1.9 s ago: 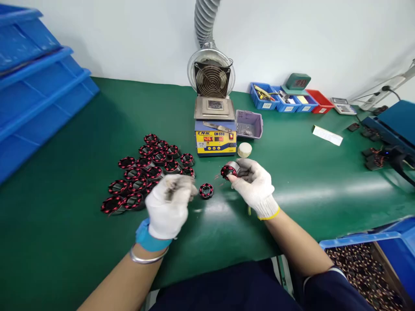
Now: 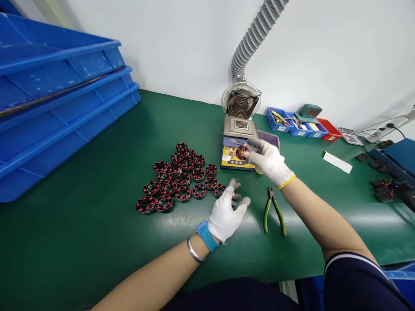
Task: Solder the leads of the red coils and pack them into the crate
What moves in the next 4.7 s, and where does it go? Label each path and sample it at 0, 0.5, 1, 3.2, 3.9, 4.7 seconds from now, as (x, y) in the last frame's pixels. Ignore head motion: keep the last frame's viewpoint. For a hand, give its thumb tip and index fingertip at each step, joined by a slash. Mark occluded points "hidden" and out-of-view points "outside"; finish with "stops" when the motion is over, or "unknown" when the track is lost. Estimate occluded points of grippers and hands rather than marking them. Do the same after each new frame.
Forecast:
red and black wound coil: (243, 152) (247, 200) (250, 118) (299, 203) stops
red and black wound coil: (220, 190) (220, 190) (220, 190) hidden (234, 204) (241, 196)
left hand: (246, 200)/(237, 181) (246, 207)/(244, 189) (250, 213)/(251, 194) unknown
right hand: (243, 154)/(247, 143) (248, 193)/(248, 193) (249, 123)/(252, 112) (256, 203)/(254, 190) (250, 211)/(241, 200) (247, 201)/(248, 187)

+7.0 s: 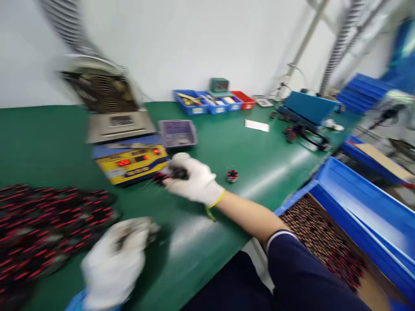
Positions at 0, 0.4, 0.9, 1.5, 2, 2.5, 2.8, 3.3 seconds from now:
red and black wound coil: (170, 175) (129, 94) (106, 97) (98, 90) (116, 202) (115, 110) (117, 102) (118, 102)
left hand: (153, 217)/(153, 215) (162, 214)/(167, 213) (162, 214)/(166, 210) (155, 209)/(154, 197) (122, 215)/(105, 195) (147, 209)/(123, 191) (153, 210)/(135, 193) (149, 209)/(134, 194)
right hand: (158, 185)/(161, 166) (130, 103)/(128, 92) (115, 110)/(109, 96) (97, 99)/(95, 86) (103, 213)/(110, 197) (115, 116)/(116, 104) (117, 108)/(118, 96) (118, 109)/(120, 97)

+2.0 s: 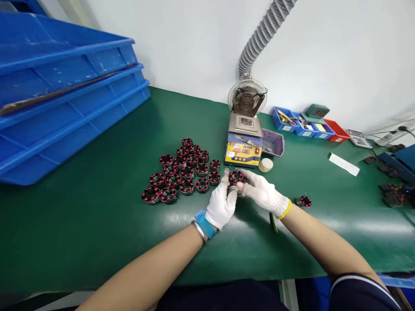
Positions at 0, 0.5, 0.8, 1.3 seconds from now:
red and black wound coil: (236, 178) (256, 119) (254, 112) (254, 113)
left hand: (235, 188)/(229, 169) (245, 192)/(239, 172) (244, 195)/(239, 176) (245, 193)/(241, 177)
right hand: (237, 183)/(234, 173) (255, 123)/(257, 115) (253, 117)/(255, 109) (252, 117)/(256, 110)

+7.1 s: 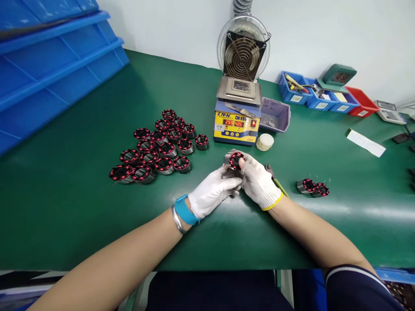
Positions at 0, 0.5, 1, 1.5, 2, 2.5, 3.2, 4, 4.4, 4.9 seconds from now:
red and black wound coil: (235, 161) (239, 159) (236, 161) (240, 160) (242, 159) (260, 125) (245, 59) (228, 103) (221, 146) (252, 77)
left hand: (244, 181)/(241, 172) (220, 161)/(220, 165) (224, 165)/(221, 171) (214, 163)/(210, 177) (220, 174)/(216, 183) (240, 171)/(237, 176) (243, 176)/(241, 176) (230, 159)/(222, 141) (221, 157)/(213, 139) (235, 167)/(230, 149)
right hand: (240, 158)/(234, 152) (245, 156)/(238, 151) (235, 166)/(240, 152) (237, 166)/(244, 151) (238, 166)/(246, 149) (256, 126)/(265, 110) (244, 74)/(243, 60) (221, 102)/(230, 89) (218, 137)/(224, 146) (249, 81)/(251, 71)

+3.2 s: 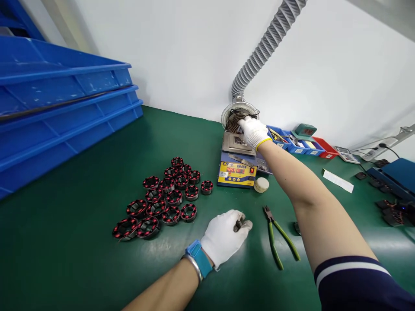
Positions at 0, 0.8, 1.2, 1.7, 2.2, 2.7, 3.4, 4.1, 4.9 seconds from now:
red and black wound coil: (243, 126) (233, 159) (229, 195) (249, 140) (236, 209) (232, 209) (232, 212) (231, 225) (236, 230)
left hand: (247, 223)/(244, 221) (237, 207)/(228, 189) (228, 205)/(219, 187) (239, 213)/(233, 194) (242, 217)/(234, 192) (234, 215)/(228, 198) (236, 220)/(232, 197) (234, 205)/(242, 219) (245, 216)/(241, 221)
right hand: (242, 135)/(241, 126) (229, 160)/(234, 148) (228, 189)/(231, 195) (248, 143)/(248, 135) (239, 203)/(234, 187) (240, 226)/(240, 215) (243, 222)/(239, 221) (246, 229)/(245, 229) (249, 231)/(249, 233)

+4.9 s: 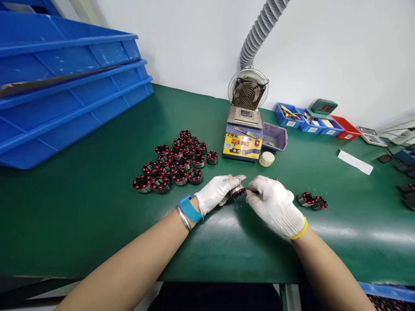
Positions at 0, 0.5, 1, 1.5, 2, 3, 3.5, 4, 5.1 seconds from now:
red and black wound coil: (237, 191) (232, 191) (239, 200) (259, 109) (251, 108) (254, 107) (274, 127) (353, 214) (332, 203)
red and black wound coil: (212, 157) (212, 157) (212, 157) (212, 157) (212, 157) (212, 157) (212, 157) (218, 168) (233, 183)
left hand: (245, 178)/(243, 185) (238, 170)/(237, 194) (245, 182)/(235, 204) (251, 186)/(250, 191) (255, 198)/(251, 193) (254, 198)/(251, 194) (239, 177)/(232, 167) (234, 176)/(223, 173) (243, 187)/(235, 180)
right hand: (249, 193)/(250, 195) (250, 198)/(247, 199) (237, 201)/(229, 184) (258, 114)/(261, 107) (250, 111)/(254, 104) (252, 110)/(256, 103) (272, 129)/(271, 120) (344, 213)/(339, 209) (246, 174)/(241, 175)

